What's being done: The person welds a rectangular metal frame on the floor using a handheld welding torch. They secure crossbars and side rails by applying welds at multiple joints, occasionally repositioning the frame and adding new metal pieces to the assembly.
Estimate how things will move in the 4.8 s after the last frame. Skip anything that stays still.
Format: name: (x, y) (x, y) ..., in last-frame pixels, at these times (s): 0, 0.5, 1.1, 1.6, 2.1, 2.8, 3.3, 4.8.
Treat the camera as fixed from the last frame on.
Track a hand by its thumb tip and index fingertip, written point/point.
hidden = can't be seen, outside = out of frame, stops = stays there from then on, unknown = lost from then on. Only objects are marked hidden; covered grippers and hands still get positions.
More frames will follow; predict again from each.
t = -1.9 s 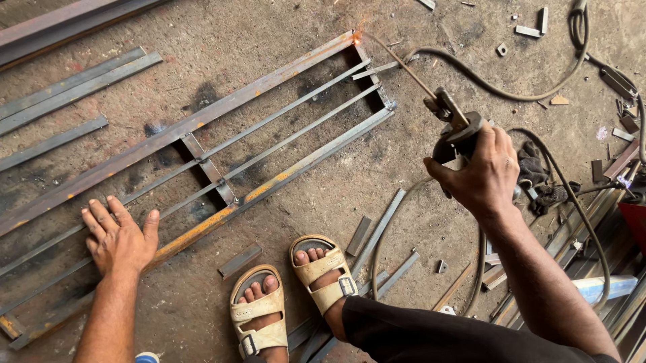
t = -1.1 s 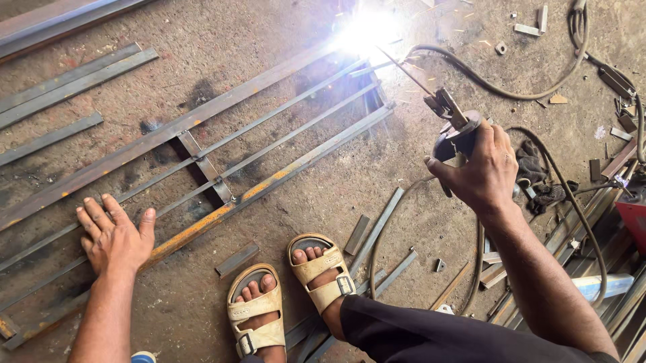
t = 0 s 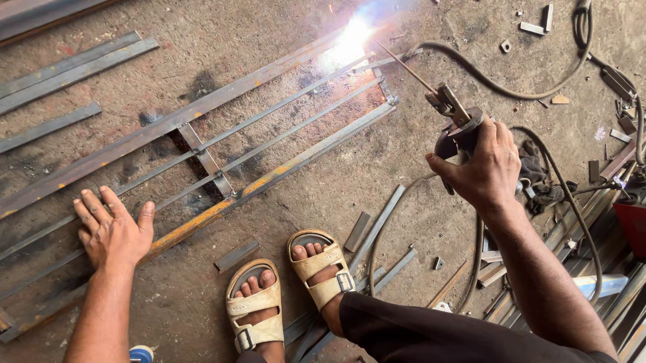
left hand: (151, 205)/(100, 187) (153, 204)/(104, 186) (153, 202)/(104, 185) (152, 198)/(101, 179) (152, 196)/(102, 178) (153, 196)/(102, 178) (154, 194)/(105, 177) (154, 191)/(104, 172)
right hand: (432, 159)/(475, 120) (437, 160)/(485, 118) (439, 153)/(485, 121) (433, 162)/(483, 126) (430, 159)/(476, 119) (432, 158)/(482, 120) (436, 156)/(491, 118) (434, 153)/(485, 116)

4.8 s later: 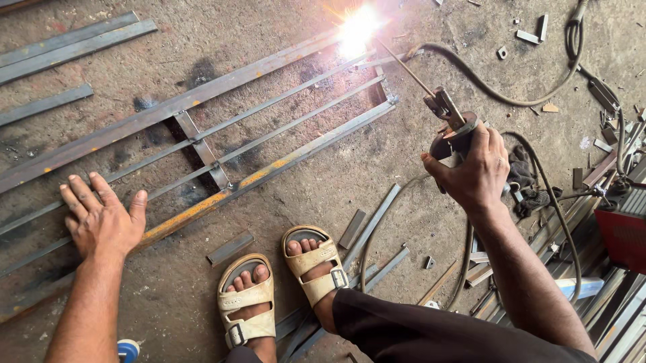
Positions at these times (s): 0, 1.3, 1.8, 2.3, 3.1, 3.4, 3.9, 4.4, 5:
left hand: (143, 194)/(90, 173) (147, 196)/(97, 177) (148, 196)/(98, 177) (151, 198)/(101, 180) stops

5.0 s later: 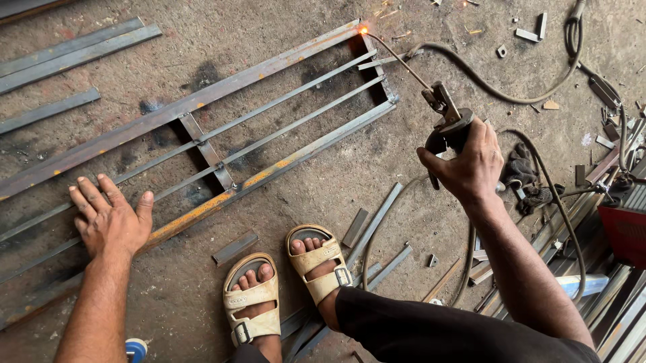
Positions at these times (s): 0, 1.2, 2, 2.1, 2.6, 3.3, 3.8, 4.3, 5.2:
black welding electrode holder with rod: (453, 122) (456, 121) (459, 121) (460, 120) (455, 120) (379, 173) (336, 187) (325, 186) (324, 180)
left hand: (150, 195)/(99, 176) (152, 193)/(103, 175) (153, 194)/(103, 175) (153, 193)/(103, 174) (153, 194)/(102, 174) (126, 209)/(64, 198) (137, 226)/(72, 197) (137, 222)/(72, 193) (139, 229)/(75, 196)
right hand: (425, 152)/(466, 124) (429, 151)/(470, 123) (428, 149)/(472, 115) (430, 149)/(472, 119) (428, 150)/(470, 120) (363, 218)/(381, 165) (327, 227)/(342, 177) (316, 225)/(331, 174) (315, 220)/(322, 171)

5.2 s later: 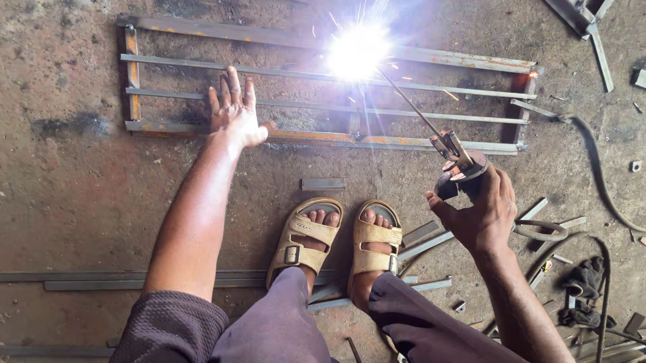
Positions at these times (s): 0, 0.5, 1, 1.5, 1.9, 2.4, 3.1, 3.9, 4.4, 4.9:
black welding electrode holder with rod: (466, 167) (465, 167) (467, 170) (467, 170) (469, 169) (473, 170) (470, 170) (481, 251) (477, 250) (475, 246)
left hand: (269, 129)/(246, 76) (272, 128)/(246, 77) (274, 131)/(250, 82) (276, 130)/(252, 80) (278, 131)/(254, 80) (278, 129)/(256, 81) (281, 130)/(258, 83) (282, 124)/(258, 76) stops
right hand: (430, 198)/(473, 158) (431, 197)/(477, 158) (433, 199)/(481, 160) (434, 199)/(478, 160) (436, 198)/(480, 158) (442, 200)/(485, 162) (437, 199)/(486, 162) (450, 280)/(494, 242) (448, 281)/(488, 238) (445, 274)/(484, 233)

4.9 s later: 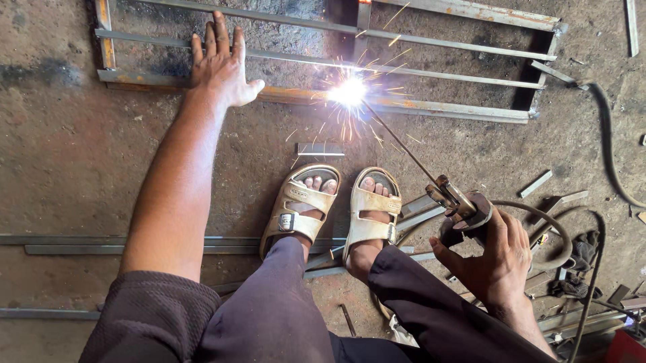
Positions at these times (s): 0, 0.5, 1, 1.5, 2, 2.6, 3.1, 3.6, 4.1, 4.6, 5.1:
black welding electrode holder with rod: (468, 214) (470, 212) (470, 210) (474, 208) (478, 210) (472, 207) (473, 207) (481, 206) (473, 207) (514, 186) (493, 186)
left hand: (262, 84)/(236, 24) (262, 87)/(237, 26) (264, 87)/(238, 28) (266, 86)/(239, 26) (267, 85)/(242, 26) (266, 84)/(241, 24) (267, 86)/(242, 25) (269, 81)/(244, 22) (267, 80)/(243, 17) (250, 96)/(241, 46) (248, 164)/(240, 141)
right hand: (436, 242)/(479, 199) (437, 242)/(479, 196) (437, 240)/(481, 194) (442, 240)/(486, 196) (448, 241)/(492, 197) (440, 239)/(482, 191) (442, 238)/(481, 192) (446, 238)/(493, 192) (439, 238)/(482, 194) (455, 213)/(525, 188) (425, 243)/(496, 198)

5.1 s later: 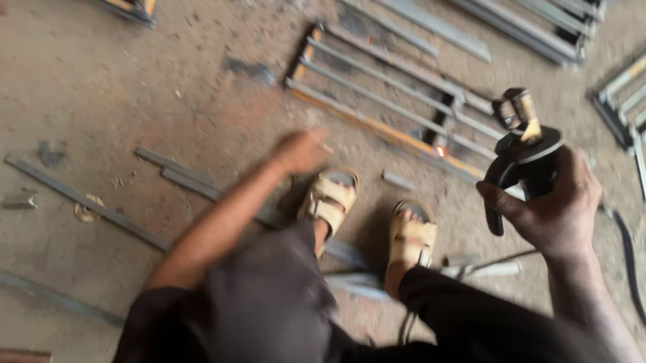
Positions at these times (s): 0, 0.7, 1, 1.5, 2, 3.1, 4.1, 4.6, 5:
black welding electrode holder with rod: (529, 144) (384, 141) (382, 138) (382, 137) (381, 136) (385, 132) stops
left hand: (327, 154)/(323, 140) (387, 189)/(384, 174) (385, 184)/(382, 168) (385, 177)/(384, 168) (382, 174)/(381, 157) (385, 174)/(385, 166) (387, 172)/(387, 160) (386, 169)/(383, 152) (384, 170)/(385, 159)
right hand: (479, 187)/(529, 156) (377, 177)/(396, 128) (389, 177)/(396, 125) (384, 169)/(391, 123) (379, 161)/(389, 124) (390, 166)/(395, 118) (395, 160)/(397, 115) (377, 159)/(389, 127) (388, 160)/(392, 113)

